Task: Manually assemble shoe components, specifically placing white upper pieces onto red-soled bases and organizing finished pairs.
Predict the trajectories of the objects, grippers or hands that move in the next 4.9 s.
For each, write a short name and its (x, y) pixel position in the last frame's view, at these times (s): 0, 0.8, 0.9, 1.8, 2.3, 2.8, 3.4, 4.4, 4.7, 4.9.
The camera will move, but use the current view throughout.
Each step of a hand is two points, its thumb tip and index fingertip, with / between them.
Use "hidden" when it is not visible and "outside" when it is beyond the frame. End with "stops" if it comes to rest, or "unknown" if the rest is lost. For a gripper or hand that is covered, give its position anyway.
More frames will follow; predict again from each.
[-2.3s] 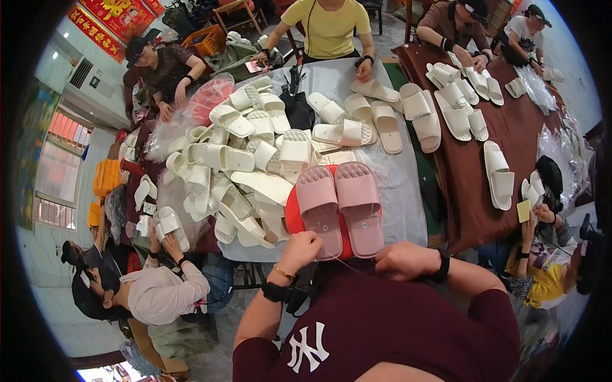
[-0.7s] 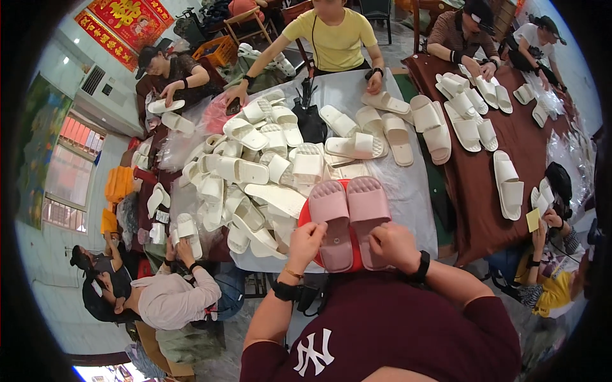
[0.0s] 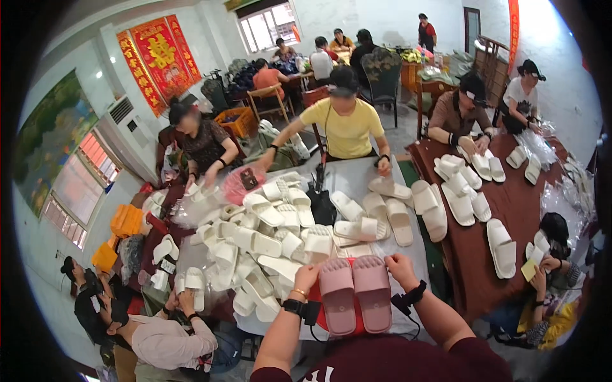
pair of pink slippers: (356, 293) (359, 297) (360, 298) (357, 297) (363, 297) (359, 297) (362, 298) (282, 260) stops
left hand: (319, 263)/(314, 272) (349, 258)/(351, 255) (348, 259)/(350, 257) (344, 257)/(348, 258) (355, 260)/(354, 262) (356, 263)/(355, 265) (357, 258)/(355, 262) (260, 244)/(253, 236) (302, 280)/(294, 268) (318, 289)/(309, 276)
right hand: (388, 259)/(388, 261) (363, 257)/(362, 254) (363, 258)/(362, 255) (360, 262)/(359, 261) (362, 261)/(362, 259) (363, 262)/(362, 261) (361, 261)/(360, 259) (437, 301)/(445, 294) (434, 293)/(448, 279) (437, 289)/(450, 275)

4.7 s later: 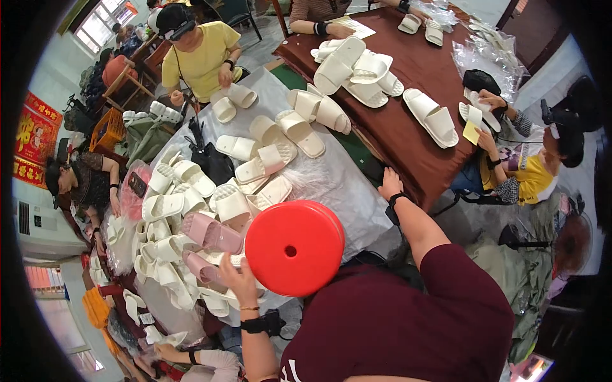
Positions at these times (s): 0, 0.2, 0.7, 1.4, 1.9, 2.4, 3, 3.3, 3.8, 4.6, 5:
red plastic stool: (294, 248) (293, 247) (294, 248) (292, 249) (292, 247) (291, 248) (301, 226) stops
white slipper: (430, 117) (430, 117) (430, 117) (430, 117) (430, 117) (430, 117) (415, 110) (347, 137) (297, 228) (267, 254) (296, 240)
white slipper: (433, 121) (433, 121) (433, 121) (433, 121) (433, 121) (433, 121) (419, 113) (352, 137) (301, 212) (342, 189) (316, 212)
left hand: (241, 260)/(226, 253) (261, 260)/(245, 252) (260, 261)/(243, 254) (256, 262)/(239, 255) (257, 261)/(241, 254) (256, 260)/(241, 259) (268, 237)/(252, 240) (267, 231)/(250, 226) (281, 253)/(266, 235) (221, 251)/(221, 240) (255, 203)/(247, 194)
right hand: (381, 188)/(388, 168) (381, 182)/(388, 162) (377, 184)/(386, 166) (390, 198)/(397, 178) (388, 190)/(394, 178) (431, 129)/(432, 114) (428, 128)/(429, 117) (388, 145)/(386, 138) (319, 212)/(313, 175) (361, 180)/(347, 146) (321, 209)/(299, 190)

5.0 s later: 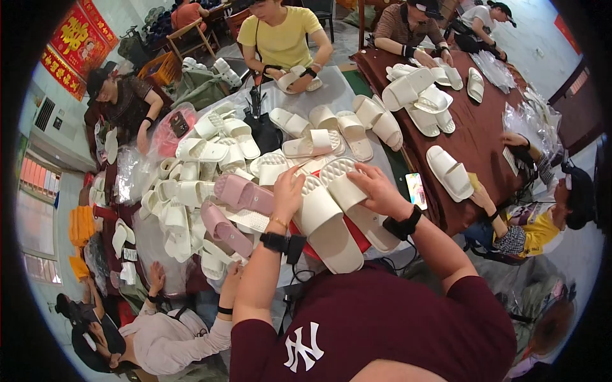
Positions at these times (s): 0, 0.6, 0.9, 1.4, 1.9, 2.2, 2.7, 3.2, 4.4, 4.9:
white slipper: (325, 224) (324, 230) (320, 224) (316, 226) (318, 223) (318, 223) (318, 221) (318, 221) (316, 215) (314, 223)
thin clear plastic tie: hidden hidden hidden hidden hidden hidden (348, 206) (337, 212) hidden (328, 189)
left hand: (303, 176)/(296, 167) (340, 210)/(325, 178) (335, 209)/(331, 174) (340, 213)/(334, 180) (346, 207)/(340, 176) (370, 213)/(367, 190) (345, 208)/(347, 205) (302, 201)/(306, 196) (306, 182)/(303, 187) (291, 161)/(290, 168)
right hand: (361, 202)/(350, 177) (392, 173)/(387, 166) (374, 186)/(369, 180) (374, 195)/(373, 193) (421, 250)/(420, 246) (405, 221)/(406, 219) (358, 220)/(351, 210) (370, 227)/(372, 232) (332, 218)/(331, 222) (366, 214)/(369, 216)

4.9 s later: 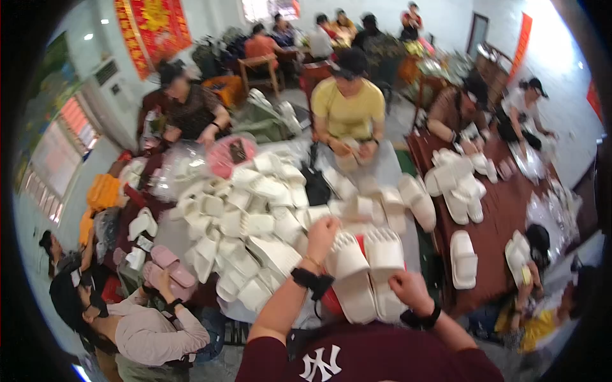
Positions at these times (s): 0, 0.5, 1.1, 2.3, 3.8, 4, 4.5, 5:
white slipper: (386, 269) (386, 269) (387, 268) (388, 257) (389, 279) stops
thin clear plastic tie: (363, 253) (371, 276) hidden hidden (391, 237) (382, 229) (369, 229) (369, 229)
left hand: (338, 221)/(334, 226) (372, 239)/(367, 241) (384, 235)/(383, 236) (391, 237)/(390, 240) (383, 234)/(384, 233) (377, 233)/(379, 231) (358, 223)/(364, 229) (363, 228)/(368, 226)
right hand: (391, 281)/(392, 283) (372, 319)/(371, 316) (382, 282)/(376, 276) (379, 276)/(377, 273) (396, 258)/(395, 251) (385, 239)/(386, 226) (374, 236)/(372, 234) (374, 238)/(372, 234)

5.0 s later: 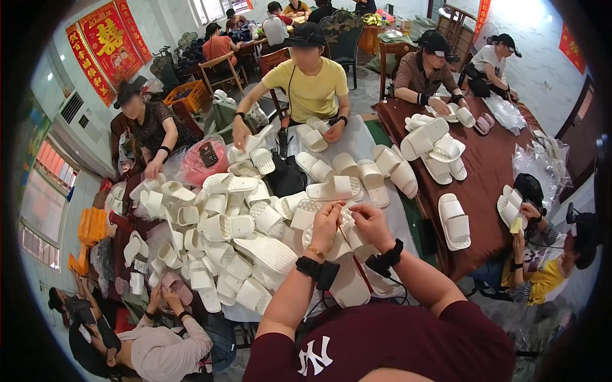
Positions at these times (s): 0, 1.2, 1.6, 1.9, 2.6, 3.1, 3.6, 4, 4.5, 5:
white slipper: (339, 267) (339, 267) (339, 267) (339, 267) (339, 267) (339, 267) (339, 267) (339, 267) (328, 261) (312, 255)
white slipper: (371, 256) (371, 256) (371, 256) (371, 256) (371, 256) (371, 256) (371, 256) (371, 256) (364, 248) (348, 253)
left hand: (339, 206)/(345, 203) (343, 210)/(347, 211) (342, 210)/(346, 211) (346, 214)/(348, 217) (350, 218)/(350, 221) (345, 215)/(342, 212) (347, 217)/(345, 216) (347, 216)/(343, 211) (356, 254)/(346, 255) (336, 251)/(326, 254)
right hand: (353, 214)/(351, 210) (354, 214)/(352, 211) (353, 214)/(352, 211) (354, 215)/(354, 214) (354, 216)/(353, 214) (350, 218)/(351, 215) (351, 219)/(352, 216) (357, 218)/(357, 212) (371, 220)/(373, 217) (365, 224)/(362, 226)

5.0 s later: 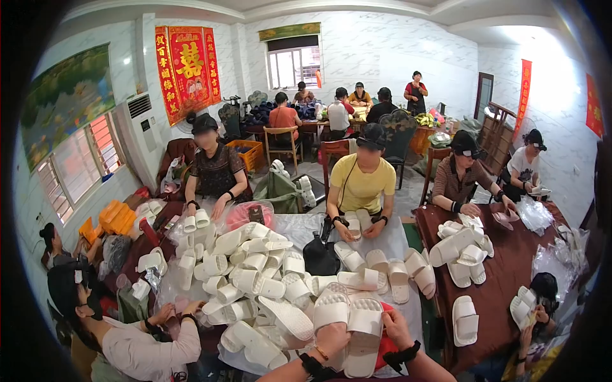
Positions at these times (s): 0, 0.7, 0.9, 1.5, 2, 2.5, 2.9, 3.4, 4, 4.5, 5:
white slipper: (330, 329) (249, 272) (241, 281) stops
white slipper: (363, 334) (268, 287) stops
white slipper: (465, 320) (465, 320) (465, 320) (465, 320) (443, 294) (368, 319) (370, 318) (343, 316) (356, 336) (356, 334) (361, 335)
white slipper: (467, 324) (467, 324) (467, 324) (465, 323) (445, 298) (382, 319) (384, 318) (387, 324) (392, 338) (386, 331) (387, 332)
left hand: (352, 332)/(342, 332) (258, 288)/(252, 280) (275, 302)/(269, 293) (311, 327)/(307, 318) (327, 319)/(323, 309) (340, 317)/(348, 317) (339, 316)/(348, 317) (315, 307)/(318, 307) (365, 316)/(359, 302) (369, 325)/(364, 304) (378, 338)/(382, 314)
right hand: (384, 314)/(381, 315) (441, 309)/(438, 311) (455, 319)/(455, 318) (465, 321)/(482, 324) (454, 305)/(465, 294) (392, 324)/(405, 302) (393, 325)/(404, 304) (407, 327)/(411, 306) (387, 336)/(395, 312) (397, 322)/(404, 302) (412, 326)/(412, 325)

